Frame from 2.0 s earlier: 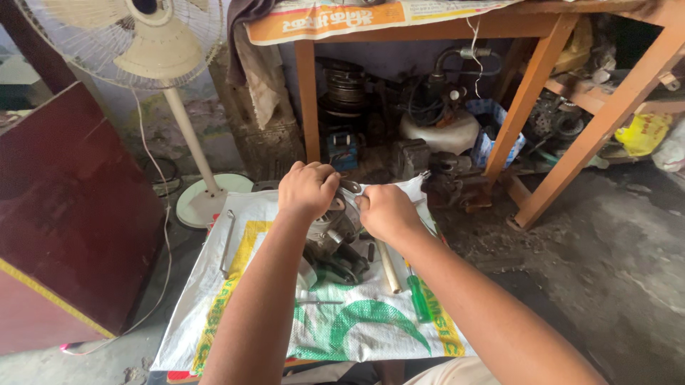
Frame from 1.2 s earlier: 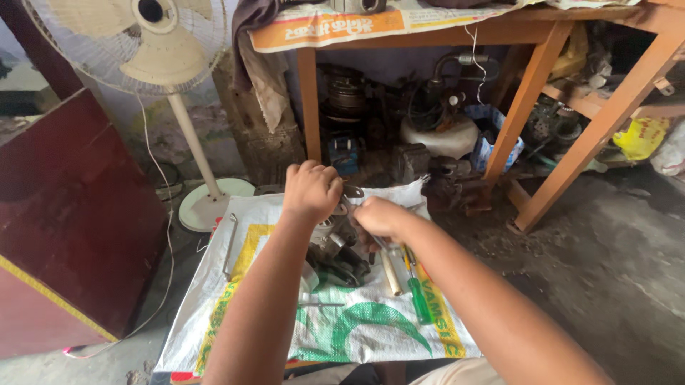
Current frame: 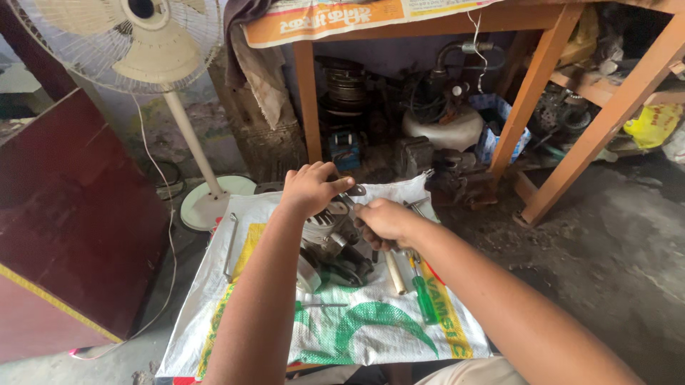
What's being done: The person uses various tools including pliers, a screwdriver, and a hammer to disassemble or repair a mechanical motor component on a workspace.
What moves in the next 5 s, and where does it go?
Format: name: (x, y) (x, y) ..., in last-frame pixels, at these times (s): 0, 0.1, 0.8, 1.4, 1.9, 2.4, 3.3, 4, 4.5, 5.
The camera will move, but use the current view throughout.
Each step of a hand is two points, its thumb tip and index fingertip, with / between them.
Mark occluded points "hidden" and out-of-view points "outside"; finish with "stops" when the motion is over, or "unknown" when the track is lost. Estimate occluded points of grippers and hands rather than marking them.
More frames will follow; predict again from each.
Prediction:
silver ring spanner: (365, 221) (360, 225) (350, 240) (346, 245) (376, 222) (372, 224) (337, 233) (350, 233) (374, 217) (348, 235)
left hand: (351, 182)/(335, 182) (352, 182)/(334, 182) (349, 181)/(335, 182) (348, 182)/(334, 180) (349, 181)/(333, 180) (344, 174)/(333, 180) (308, 181)/(305, 177) stops
right hand: (356, 207)/(359, 228) (352, 209)/(352, 229) (349, 235)/(336, 241) (344, 242)/(335, 253) (376, 219)/(372, 233) (373, 222)/(375, 242) (333, 231)/(325, 247) (352, 234)/(344, 250) (379, 213)/(379, 232) (344, 230)/(343, 250)

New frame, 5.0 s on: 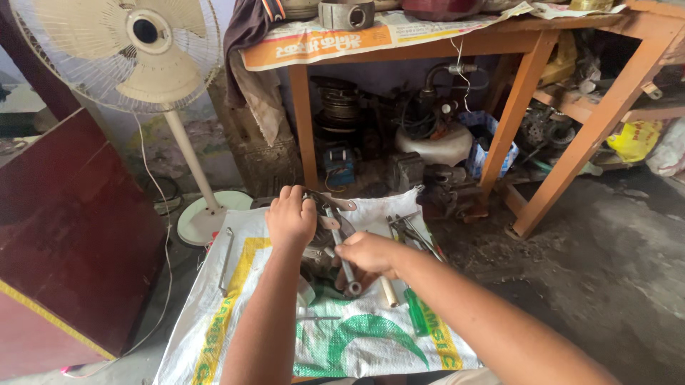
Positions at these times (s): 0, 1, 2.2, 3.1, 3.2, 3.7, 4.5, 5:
silver ring spanner: (341, 251) (337, 253) (368, 223) (333, 252) (334, 254) (337, 250) (369, 227) (363, 237)
right hand: (338, 246)/(337, 266) (337, 249)/(327, 260) (368, 221)/(372, 239) (330, 246)/(322, 264) (332, 246)/(322, 262) (336, 244)/(330, 258) (369, 224)/(370, 241) (361, 233)/(361, 250)

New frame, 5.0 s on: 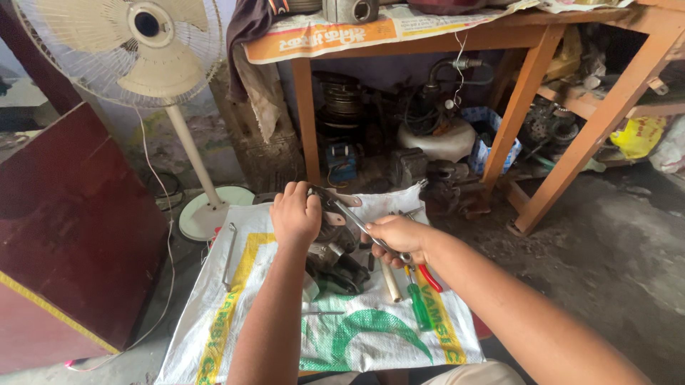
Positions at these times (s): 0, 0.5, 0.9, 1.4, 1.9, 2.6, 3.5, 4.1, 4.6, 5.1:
silver ring spanner: (368, 231) (340, 247) (344, 246) (349, 244) (373, 227) (337, 249) (360, 235) (371, 227) (344, 248) (347, 247)
right hand: (367, 226)/(366, 244) (338, 241)/(328, 254) (343, 242)/(332, 247) (351, 244)/(343, 253) (371, 221)/(370, 237) (336, 243)/(326, 256) (360, 228)/(356, 245) (373, 223)/(376, 242) (338, 239)/(334, 258) (347, 236)/(338, 247)

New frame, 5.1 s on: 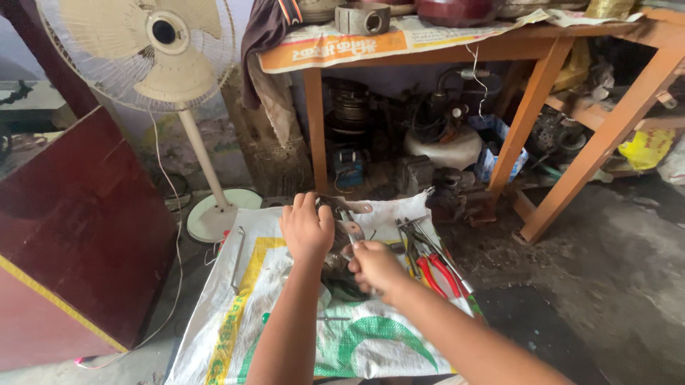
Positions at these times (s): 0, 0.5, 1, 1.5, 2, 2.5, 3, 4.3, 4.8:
silver ring spanner: (356, 253) (368, 250) (384, 231) (380, 240) (355, 255) (357, 254) (362, 254) (379, 240) (355, 253)
right hand: (356, 243)/(347, 254) (371, 250)/(364, 264) (385, 227)/(389, 241) (380, 237)/(386, 255) (350, 250)/(343, 267) (351, 248)/(355, 260) (358, 252)/(353, 267) (377, 234)/(387, 255) (350, 247)/(342, 257)

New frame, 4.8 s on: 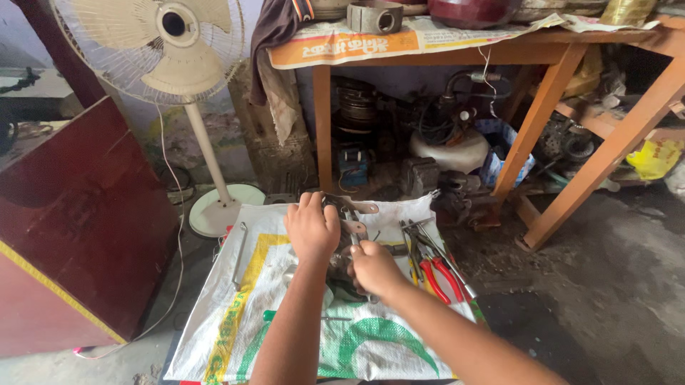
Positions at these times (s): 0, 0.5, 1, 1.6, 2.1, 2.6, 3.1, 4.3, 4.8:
silver ring spanner: (359, 252) (365, 253) (383, 248) (394, 246) (391, 235) (386, 254) (364, 262) (392, 231) (381, 257)
right hand: (353, 247)/(345, 257) (363, 246)/(353, 259) (387, 250)/(376, 261) (402, 249)/(397, 262) (396, 231)/(400, 247) (382, 244)/(386, 263) (359, 253)/(350, 265) (389, 226)/(392, 243) (377, 245)/(381, 266)

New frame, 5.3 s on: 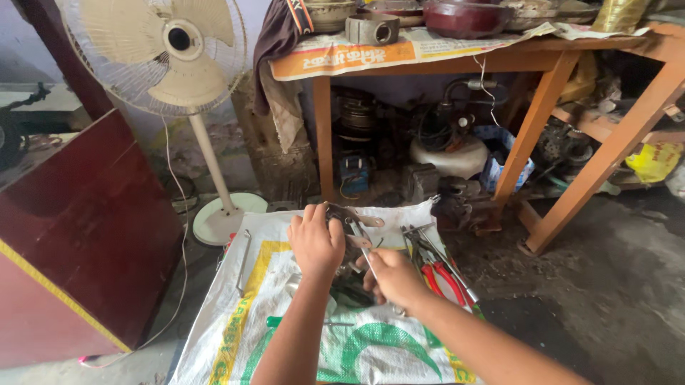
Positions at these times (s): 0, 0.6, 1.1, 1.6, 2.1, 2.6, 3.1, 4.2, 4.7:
silver ring spanner: (372, 265) (379, 265) (394, 237) (395, 238) (389, 254) (363, 267) (375, 266) (429, 282) (432, 283)
right hand: (372, 255)/(362, 267) (380, 258)/(372, 271) (394, 232)/(400, 249) (393, 232)/(400, 250) (385, 244)/(391, 267) (361, 258)/(352, 270) (373, 253)/(365, 267) (430, 283)/(433, 278) (428, 283)/(432, 285)

